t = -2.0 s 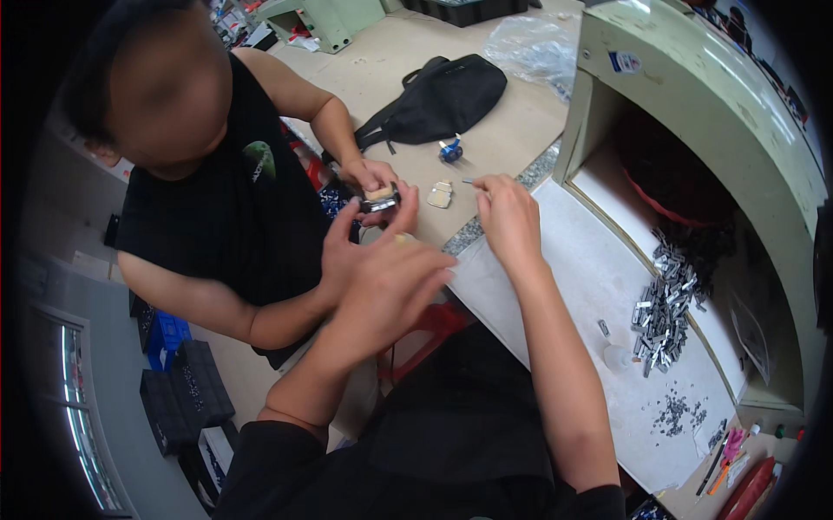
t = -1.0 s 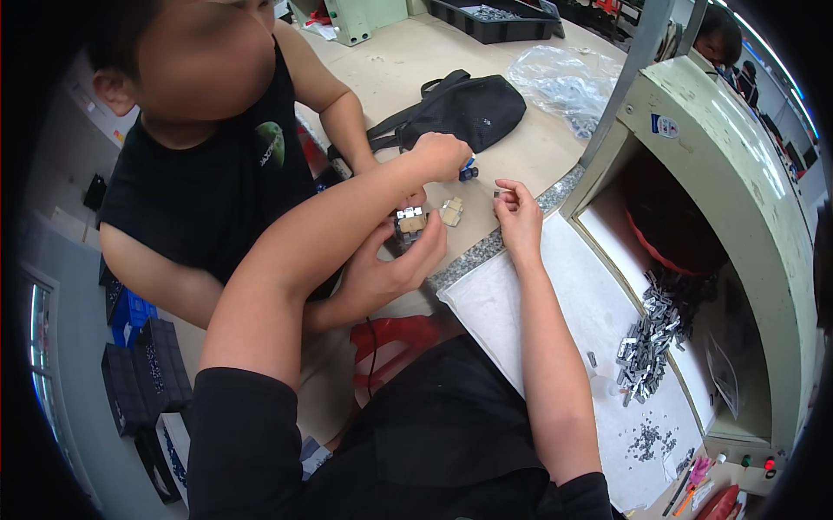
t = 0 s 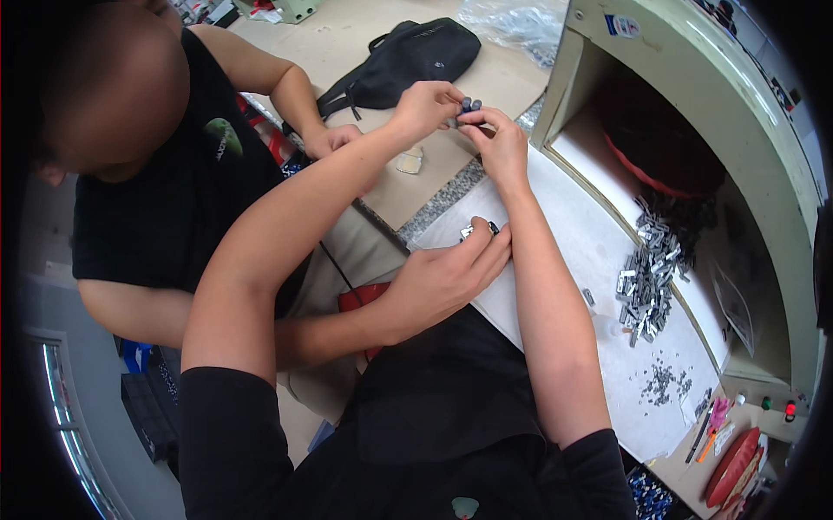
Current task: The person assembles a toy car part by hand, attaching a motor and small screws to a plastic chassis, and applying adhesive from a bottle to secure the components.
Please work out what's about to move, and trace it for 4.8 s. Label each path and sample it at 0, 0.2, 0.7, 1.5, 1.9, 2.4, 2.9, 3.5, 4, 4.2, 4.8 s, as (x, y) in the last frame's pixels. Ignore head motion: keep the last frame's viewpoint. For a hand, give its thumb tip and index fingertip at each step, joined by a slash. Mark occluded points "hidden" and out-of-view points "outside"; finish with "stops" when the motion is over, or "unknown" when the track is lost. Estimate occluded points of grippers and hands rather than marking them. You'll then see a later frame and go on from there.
tan and gray wheeled toy chassis: (478, 231) (478, 231) (478, 231) (478, 231) (478, 231) (478, 231) (505, 232) (517, 274) (514, 288) (518, 295) (530, 303)
blue toy figurine: (467, 109) (478, 115) (474, 120) (471, 127) stops
small gray plastic fender: hidden hidden hidden hidden (524, 210) (540, 231) (543, 237) (541, 238) (539, 238) (544, 245) (551, 259)
left hand: (458, 109)/(462, 102) (463, 125)/(466, 112) (457, 134)/(457, 122) (431, 133)/(442, 129) (472, 221)/(495, 190) (461, 159)/(452, 131) (492, 234)/(496, 200) (493, 257)/(495, 217) (492, 265)/(510, 243) (497, 268)/(513, 254) (490, 261)/(518, 261)
right hand: (463, 130)/(463, 120) (474, 135)/(473, 126) (468, 136)/(468, 131) (485, 133)/(484, 124) (528, 216)/(529, 208) (543, 237)/(542, 225) (531, 239)/(549, 204) (507, 266)/(524, 243) (546, 250)/(547, 236) (547, 253)/(551, 245) (553, 266)/(551, 240)

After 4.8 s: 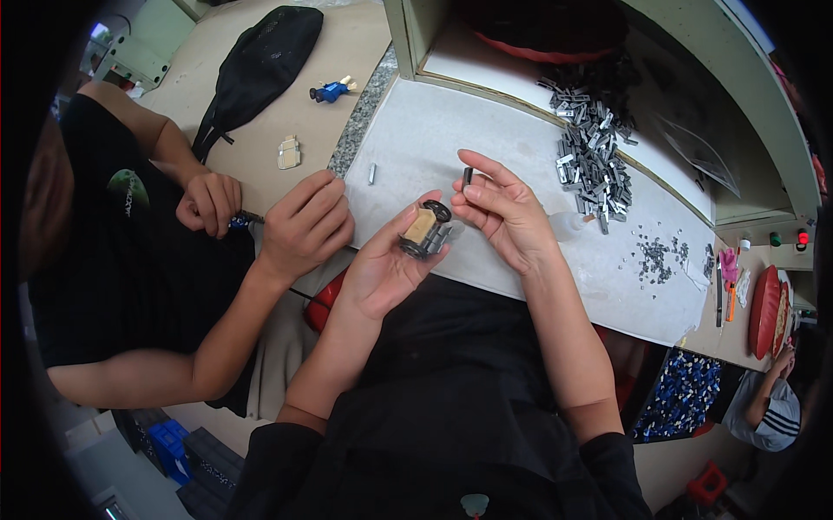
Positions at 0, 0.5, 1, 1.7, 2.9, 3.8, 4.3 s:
tan and gray wheeled toy chassis: (426, 230) (428, 236) (440, 238) (448, 241) (433, 237) stops
translucent glue bottle: (568, 225) (568, 225) (568, 225) (558, 234) (524, 208) (540, 200) (509, 152)
small gray plastic fender: (467, 177) (459, 190) (467, 201) stops
left hand: (403, 210)/(434, 195) (409, 220)/(436, 197) (446, 267)/(443, 207) (436, 269)/(432, 213) (430, 273)/(430, 224) stops
right hand: (473, 183)/(462, 159) (471, 191)/(468, 184) (568, 263)/(601, 250) (551, 243)/(559, 208) (509, 210)/(531, 197) (525, 201)/(545, 191) (495, 166)/(526, 132)

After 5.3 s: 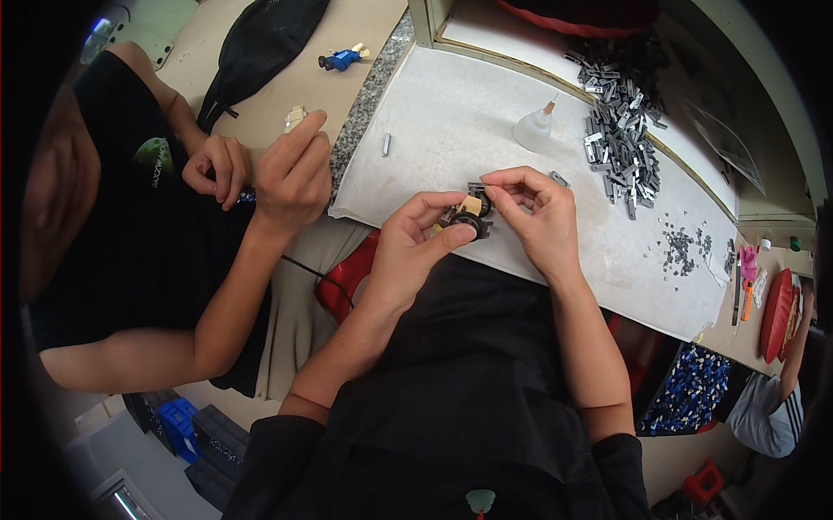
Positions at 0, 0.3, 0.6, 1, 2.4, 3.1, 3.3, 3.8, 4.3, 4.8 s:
tan and gray wheeled toy chassis: (469, 214) (467, 213) (468, 213) (468, 213) (463, 212) (442, 189) (437, 180) (393, 232) (397, 233) (426, 221)
translucent glue bottle: (534, 129) (534, 129) (534, 129) (534, 129) (534, 129) (534, 129) (533, 128) (416, 124) (482, 150) (505, 150)
small gray plastic fender: (476, 186) (476, 184) (477, 188) (474, 192) (478, 193) (450, 166) (443, 154) (392, 207) (401, 206) (435, 194)
small gray plastic fender: (387, 144) (387, 144) (387, 144) (387, 144) (387, 144) (387, 144) (387, 144) (387, 144) (460, 158) (488, 166)
left hand: (470, 231)/(465, 199) (468, 229)/(463, 199) (467, 227)/(464, 197) (463, 224)/(461, 197) (451, 211)/(457, 199) (455, 215)/(438, 178) (453, 208)/(430, 167) (410, 263)/(384, 219) (411, 265)/(387, 218) (436, 253)/(416, 204)
right hand: (488, 191)/(486, 181) (488, 192)/(486, 182) (489, 199)/(484, 184) (490, 201)/(480, 186) (469, 232)/(476, 190) (541, 173)/(584, 128) (517, 148)/(548, 105) (408, 135)/(402, 116) (471, 165)/(459, 152) (501, 167)/(493, 156)

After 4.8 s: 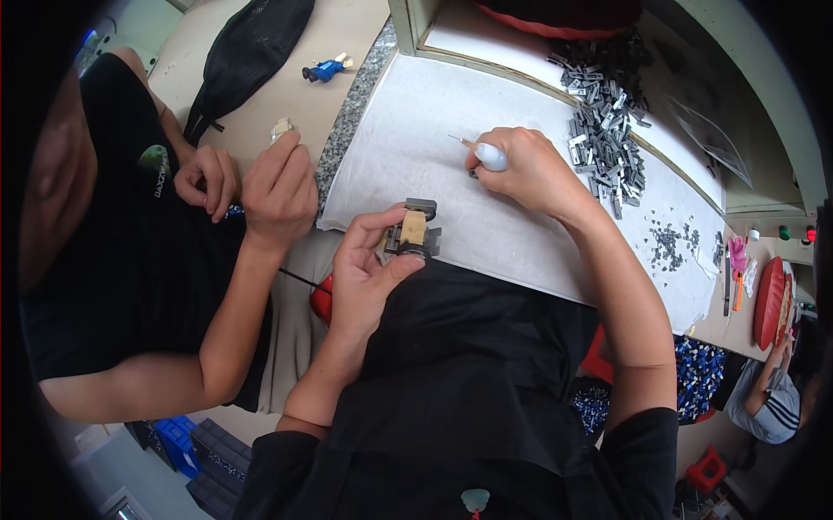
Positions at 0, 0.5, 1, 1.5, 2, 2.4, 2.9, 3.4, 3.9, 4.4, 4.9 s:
tan and gray wheeled toy chassis: (413, 230) (405, 225) (416, 215) (433, 203) (434, 202) (433, 200) (431, 202) (431, 200) (441, 200) (460, 204) (472, 217)
translucent glue bottle: (489, 156) (501, 146) (551, 138) (595, 152) (562, 171) (559, 168) (559, 172) (574, 160) (523, 126) stops
small gray plastic fender: (420, 204) (409, 198) (422, 187) (439, 176) (438, 177) (439, 175) (437, 176) (437, 175) (450, 175) (471, 181) (485, 193)
small gray plastic fender: (472, 173) (484, 172) (496, 170) (496, 170) (496, 170) (496, 170) (496, 170) (496, 170) (496, 170) (496, 171) (526, 208)
left hand: (423, 262)/(402, 213) (413, 254)/(390, 209) (426, 244)/(404, 198) (447, 239)/(418, 184) (447, 234)/(419, 184) (447, 233)/(421, 182) (443, 236)/(418, 185) (443, 232)/(418, 184) (452, 228)/(432, 183) (470, 233)/(455, 189) (480, 247)/(466, 201)
right hand: (486, 173)/(478, 162) (484, 173)/(479, 165) (542, 158)/(550, 130) (597, 156)/(597, 139) (551, 174)/(565, 162) (546, 170)/(561, 161) (547, 175)/(562, 165) (558, 164)/(576, 152) (532, 138)/(564, 106) (508, 178)/(507, 168) (522, 217)/(524, 195)

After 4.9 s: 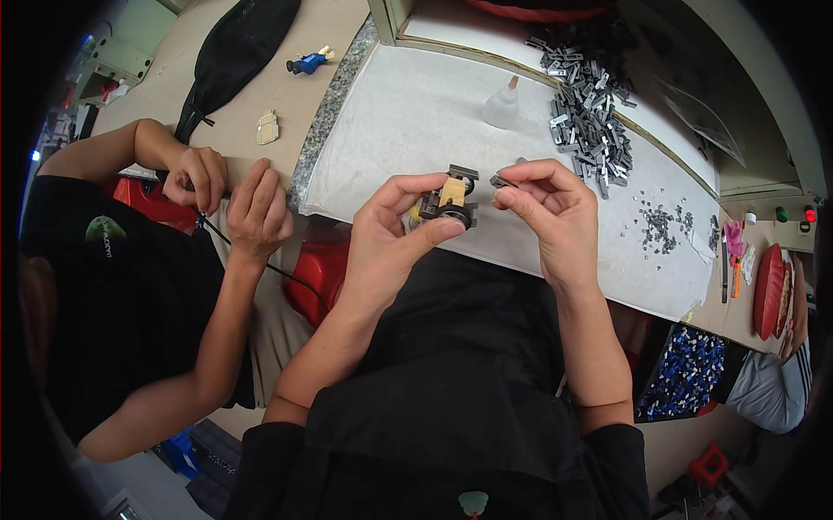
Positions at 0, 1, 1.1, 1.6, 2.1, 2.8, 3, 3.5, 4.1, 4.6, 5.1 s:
tan and gray wheeled toy chassis: (450, 196) (463, 204) (462, 205) (467, 207) (468, 208) (477, 207) (482, 209) (489, 210) (496, 211) (507, 205) (494, 190)
small gray plastic fender: (463, 172) hidden hidden hidden hidden hidden hidden hidden hidden hidden (486, 161)
small gray plastic fender: (502, 182) (473, 181) (472, 181) (479, 186) (467, 190) hidden hidden hidden hidden hidden (512, 177)
left hand: (459, 226)/(445, 181) (473, 217)/(463, 189) (473, 217)/(462, 190) (474, 212)/(467, 192) (468, 208)/(464, 193) (487, 221)/(474, 191) (490, 229)/(474, 189) (466, 221)/(473, 191) (472, 227)/(478, 195) (484, 217)/(489, 189) (480, 209)/(479, 176)
right hand: (501, 194)/(503, 172) (488, 191)/(480, 176) (488, 191)/(481, 179) (494, 195)/(492, 180) (496, 195)/(486, 183) (476, 224)/(482, 179) (474, 226)/(487, 182) (474, 222)/(493, 181) (479, 228)/(492, 184) (490, 221)/(502, 177) (484, 215)/(519, 145)

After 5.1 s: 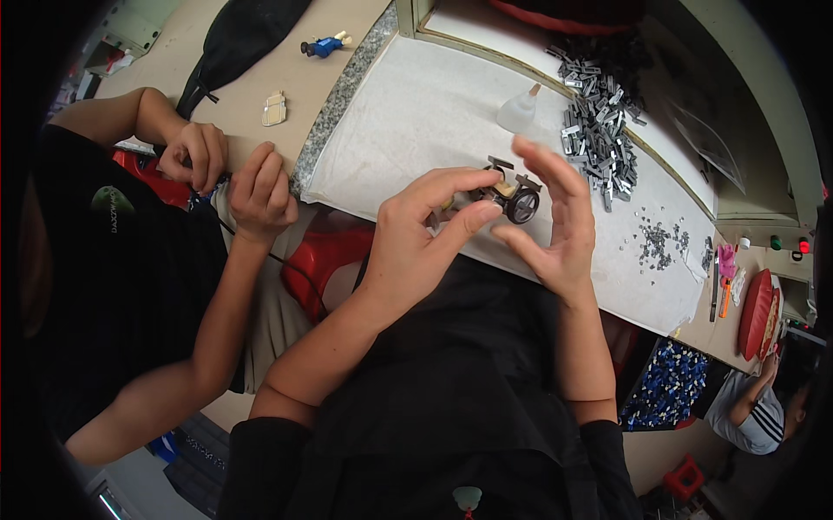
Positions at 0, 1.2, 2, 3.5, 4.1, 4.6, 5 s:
tan and gray wheeled toy chassis: (506, 194) (430, 165) (430, 160) (484, 153) (458, 164) (467, 147) (451, 142)
blue toy figurine: (324, 45) (324, 45) (324, 45) (324, 45) (378, 103) (554, 155) (534, 184)
small gray plastic fender: (501, 164) (418, 150) (415, 144) (463, 131) hidden hidden hidden
small gray plastic fender: (528, 183) (448, 172) hidden (514, 142) hidden hidden hidden
left hand: (491, 211)/(492, 178) (452, 173)/(421, 122) (453, 169)/(437, 116) (484, 180)/(465, 146) (450, 178)/(429, 132) (489, 171)/(451, 101) (436, 170)/(414, 111)
right hand: (493, 217)/(536, 152) (451, 158)/(459, 167) (451, 154)/(458, 166) (516, 174)/(516, 140) (400, 136)/(373, 94) (547, 185)/(567, 144) (534, 209)/(545, 176)

